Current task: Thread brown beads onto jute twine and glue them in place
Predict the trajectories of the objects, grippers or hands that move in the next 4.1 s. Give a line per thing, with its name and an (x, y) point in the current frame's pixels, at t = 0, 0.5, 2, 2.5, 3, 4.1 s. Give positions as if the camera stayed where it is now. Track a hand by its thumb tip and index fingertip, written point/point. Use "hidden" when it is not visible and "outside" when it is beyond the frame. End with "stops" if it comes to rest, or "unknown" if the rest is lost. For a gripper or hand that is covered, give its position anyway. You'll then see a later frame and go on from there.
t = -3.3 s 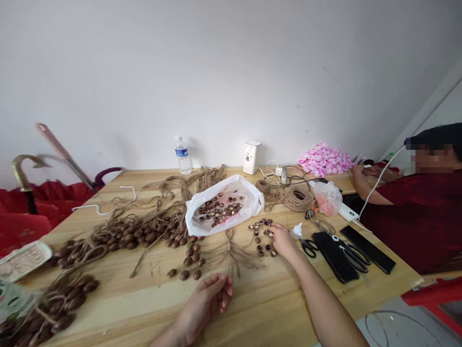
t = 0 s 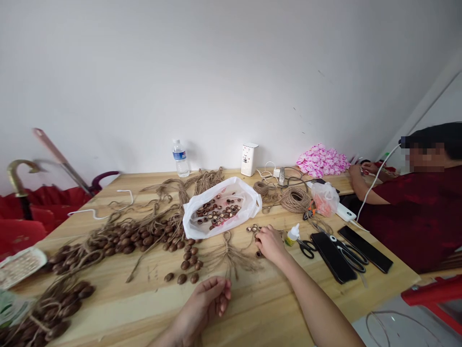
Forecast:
small glue bottle with yellow label: (292, 235) (292, 235) (292, 233) (273, 233) (240, 253) (227, 243)
left hand: (228, 280)/(229, 288) (228, 280)/(229, 289) (224, 282)/(227, 271) (222, 280)/(226, 271) stops
right hand: (256, 243)/(256, 242) (263, 235)/(259, 238) (286, 239)/(293, 229) (272, 238)/(269, 221) (240, 257)/(236, 240) (219, 245)/(227, 237)

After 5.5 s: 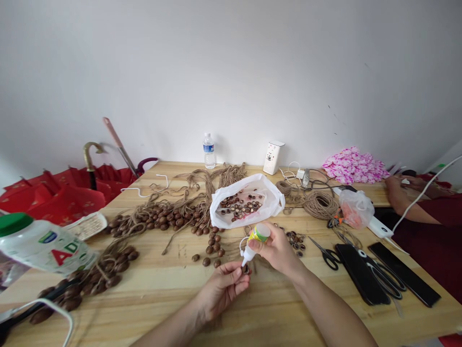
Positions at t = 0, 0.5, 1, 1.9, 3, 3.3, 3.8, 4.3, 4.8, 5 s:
small glue bottle with yellow label: (256, 241) (255, 241) (256, 241) (255, 242) (258, 232) (259, 231) (256, 239) stops
right hand: (247, 242)/(253, 236) (247, 243)/(253, 237) (247, 243)/(254, 237) (245, 245)/(257, 243) (258, 222)/(257, 223) (257, 224)/(256, 220) (248, 248)/(255, 233) (248, 246)/(257, 234) (249, 242)/(260, 234) (249, 242)/(260, 235)

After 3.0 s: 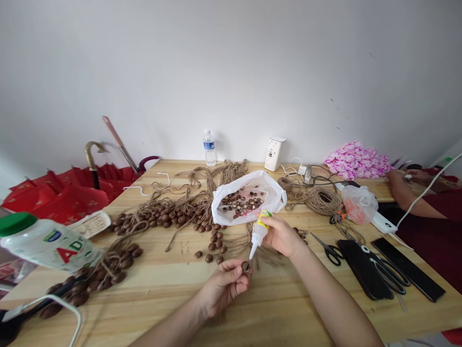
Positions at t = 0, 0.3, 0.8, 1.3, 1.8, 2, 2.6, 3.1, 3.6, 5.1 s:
right hand: (260, 219)/(259, 220) (259, 221)/(257, 217) (250, 245)/(257, 231) (250, 243)/(259, 232) (251, 239)/(262, 231) (251, 239)/(262, 232) (250, 241)/(262, 233) (251, 238)/(263, 231) (250, 243)/(261, 231) (250, 245)/(259, 231)

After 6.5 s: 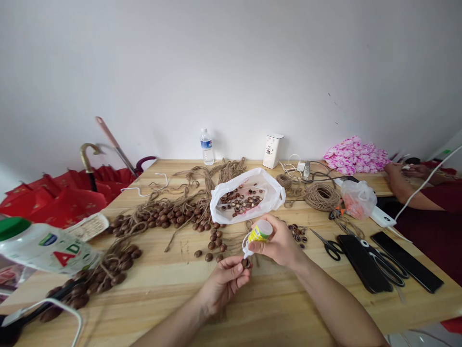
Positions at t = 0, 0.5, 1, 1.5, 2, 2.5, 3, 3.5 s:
right hand: (246, 250)/(255, 231) (247, 249)/(255, 231) (249, 248)/(258, 231) (250, 249)/(258, 229) (250, 250)/(258, 230) (250, 254)/(258, 231) (246, 261)/(253, 237) (247, 258)/(255, 237)

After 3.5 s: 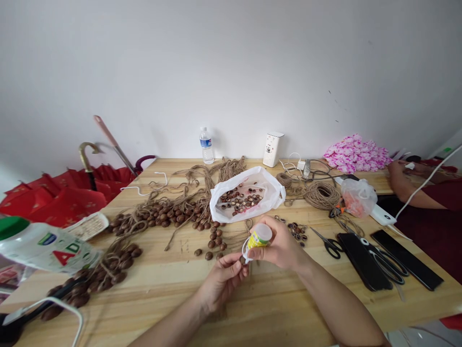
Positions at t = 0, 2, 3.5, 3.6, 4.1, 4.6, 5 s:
small glue bottle with yellow label: (257, 240) hidden (304, 212) stops
brown bead half-shell: (243, 260) (234, 248) (238, 249) (238, 249) (240, 251) stops
left hand: (242, 264)/(244, 256) (232, 250)/(235, 247) (236, 250)/(242, 247) (237, 250)/(243, 247) (239, 250)/(242, 249) stops

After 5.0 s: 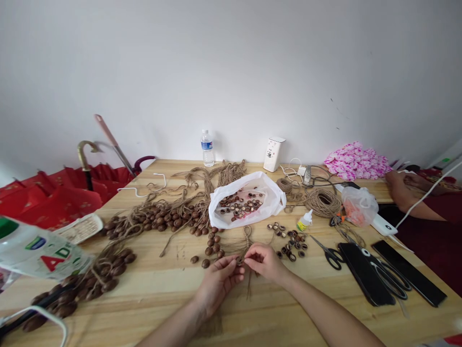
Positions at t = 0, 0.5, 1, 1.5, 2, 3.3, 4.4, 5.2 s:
right hand: (245, 260)/(246, 261) (246, 261)/(247, 263) (246, 262)/(248, 264) (245, 262)/(249, 265) (248, 262)/(248, 262) (248, 262)/(249, 266) (248, 265)/(248, 267) (290, 229)/(282, 229)

